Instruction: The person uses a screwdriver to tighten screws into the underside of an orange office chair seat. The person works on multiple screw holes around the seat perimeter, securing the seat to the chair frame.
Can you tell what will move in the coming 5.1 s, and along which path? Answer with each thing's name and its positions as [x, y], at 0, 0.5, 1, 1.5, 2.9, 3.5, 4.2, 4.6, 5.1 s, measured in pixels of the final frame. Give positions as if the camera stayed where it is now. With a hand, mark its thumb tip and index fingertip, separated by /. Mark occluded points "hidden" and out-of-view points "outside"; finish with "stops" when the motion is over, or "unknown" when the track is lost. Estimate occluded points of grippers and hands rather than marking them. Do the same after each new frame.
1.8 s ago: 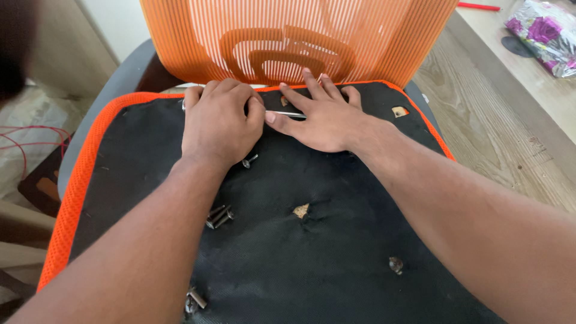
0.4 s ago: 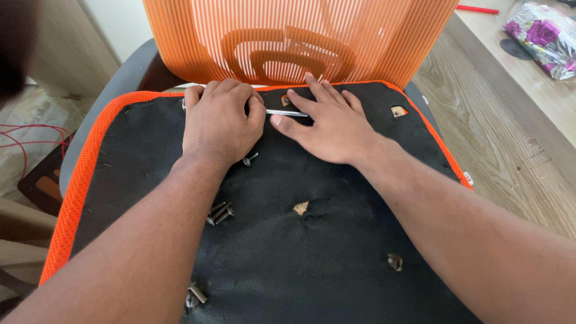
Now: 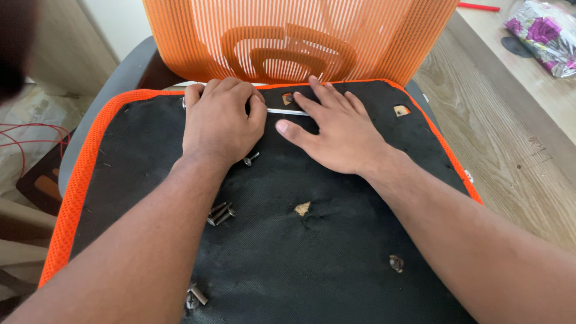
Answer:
left hand: [257, 98]/[253, 104] [255, 97]/[253, 104] [255, 99]/[251, 105] [255, 99]/[251, 106] [256, 98]/[250, 104] [256, 101]/[251, 106] [256, 104]/[263, 90] [275, 115]/[278, 90] [283, 122]/[285, 65]
right hand: [282, 127]/[302, 95] [283, 123]/[299, 93] [282, 124]/[297, 94] [278, 123]/[299, 91] [276, 118]/[296, 92] [275, 113]/[292, 89] [302, 96]/[313, 73] [297, 114]/[301, 93] [290, 128]/[300, 91]

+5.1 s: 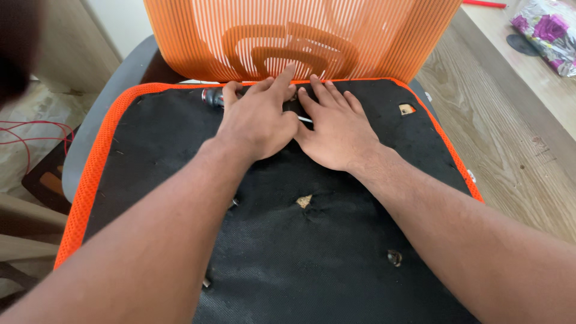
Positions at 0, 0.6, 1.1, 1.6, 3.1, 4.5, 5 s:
screwdriver with black and red handle: [257, 108] [257, 108] [257, 108] [257, 108] [259, 66] [318, 39] [316, 35]
left hand: [286, 117]/[288, 60] [281, 87]/[265, 79] [277, 87]/[258, 83] [271, 109]/[283, 95] [264, 94]/[265, 87] [287, 96]/[282, 83] [282, 94]/[283, 81]
right hand: [293, 123]/[304, 86] [279, 119]/[299, 79] [285, 109]/[297, 74] [294, 91]/[302, 74] [292, 76]/[296, 80] [311, 56]/[302, 46] [307, 60]/[294, 52]

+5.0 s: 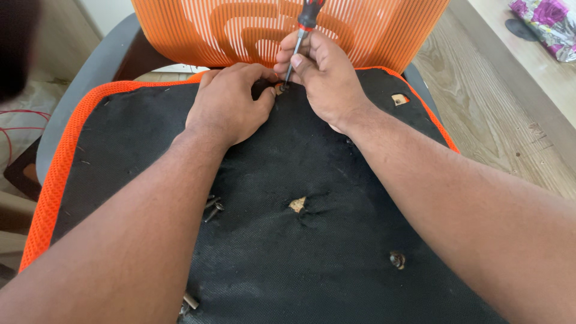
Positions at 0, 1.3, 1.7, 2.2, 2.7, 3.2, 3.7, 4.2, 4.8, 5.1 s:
screwdriver with black and red handle: [303, 31] [287, 35] [287, 35] [289, 35] [304, 27] [318, 25] [324, 24] [330, 24] [332, 24] [316, 31]
left hand: [270, 93]/[272, 79] [270, 96]/[265, 77] [271, 95]/[264, 80] [270, 96]/[263, 79] [282, 94]/[278, 77] [286, 92]/[278, 86] [294, 83]/[272, 68] [282, 75]/[270, 69] [283, 69]/[273, 73] [290, 92]/[281, 74]
right hand: [296, 57]/[283, 49] [279, 56]/[275, 53] [277, 57]/[272, 51] [286, 55]/[276, 51] [299, 46]/[287, 41] [310, 44]/[299, 41] [309, 43]/[305, 40] [315, 38]/[311, 35] [318, 39]/[314, 36] [303, 50]/[299, 46]

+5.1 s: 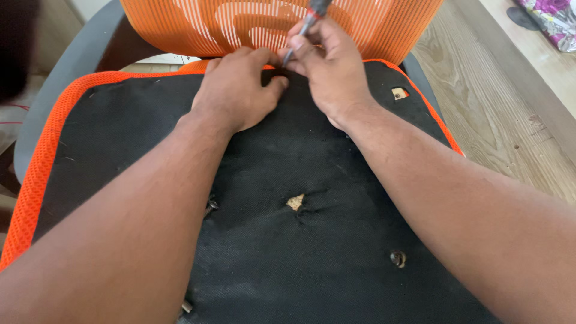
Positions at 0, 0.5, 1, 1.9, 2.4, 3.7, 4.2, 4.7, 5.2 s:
screwdriver with black and red handle: [311, 19] [291, 22] [293, 22] [284, 17] [289, 17] [283, 22] [284, 27] [284, 22] [277, 21]
left hand: [283, 83]/[274, 65] [281, 84]/[269, 76] [279, 81]/[269, 74] [286, 82]/[255, 64] [288, 86]/[253, 62] [297, 94]/[252, 64] stops
right hand: [297, 39]/[292, 35] [284, 45]/[277, 36] [290, 41]/[280, 40] [273, 41]/[272, 31] [284, 36]/[275, 34] [276, 45]/[282, 40] [272, 50]/[278, 47] [277, 38]/[272, 38] [276, 42]/[270, 40]

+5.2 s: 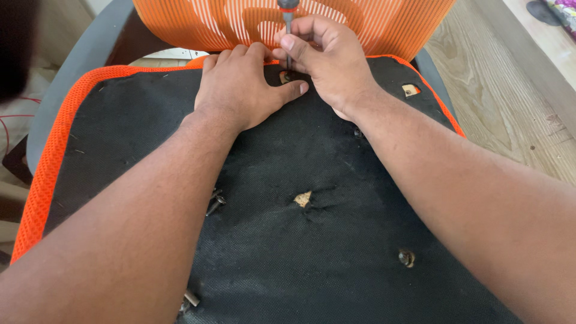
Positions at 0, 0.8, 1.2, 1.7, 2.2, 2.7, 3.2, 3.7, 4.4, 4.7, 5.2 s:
screwdriver with black and red handle: [288, 16] [292, 15] [299, 15] [287, 17] [299, 15] [309, 12] [315, 13] [318, 13] stops
left hand: [306, 90]/[263, 58] [304, 90]/[263, 62] [304, 90]/[263, 59] [305, 90]/[264, 58] [304, 89]/[265, 60] [301, 88]/[264, 60] [292, 82]/[283, 74] [290, 81]/[286, 67] [291, 80]/[280, 64] [288, 74]/[283, 81] [292, 60]/[276, 79]
right hand: [287, 37]/[280, 36] [283, 42]/[282, 40] [291, 38]/[282, 38] [287, 42]/[281, 39] [297, 37]/[284, 31] [306, 31]/[293, 25] [311, 30]/[300, 24] [311, 31]/[301, 26] stops

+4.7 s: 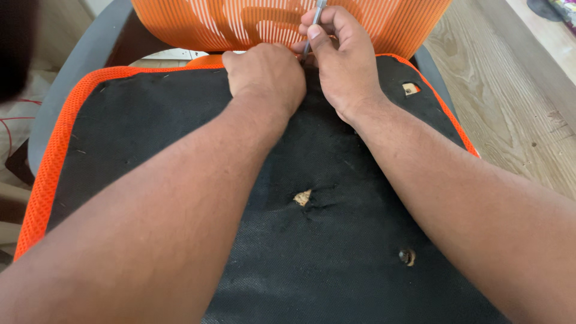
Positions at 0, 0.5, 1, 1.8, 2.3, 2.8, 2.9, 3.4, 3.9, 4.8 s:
screwdriver with black and red handle: [320, 9] [320, 10] [319, 9] [315, 10] [306, 9] [311, 9] [312, 10] [346, 6] [351, 44] [381, 43]
left hand: [286, 71]/[281, 78] [290, 57]/[274, 76] [300, 70]/[278, 72] [300, 73]/[277, 76] [302, 69]/[279, 75] [302, 68]/[276, 76] [304, 67]/[279, 74] [296, 73]/[287, 71] [323, 104]/[313, 89] [363, 117]/[342, 89]
right hand: [313, 28]/[304, 21] [313, 27]/[303, 22] [313, 26]/[305, 22] [309, 28]/[298, 24] [300, 29]/[291, 26] [307, 26]/[297, 20] [306, 25]/[298, 20] [331, 24]/[325, 21] [340, 72]/[335, 67] [372, 72]/[363, 68]

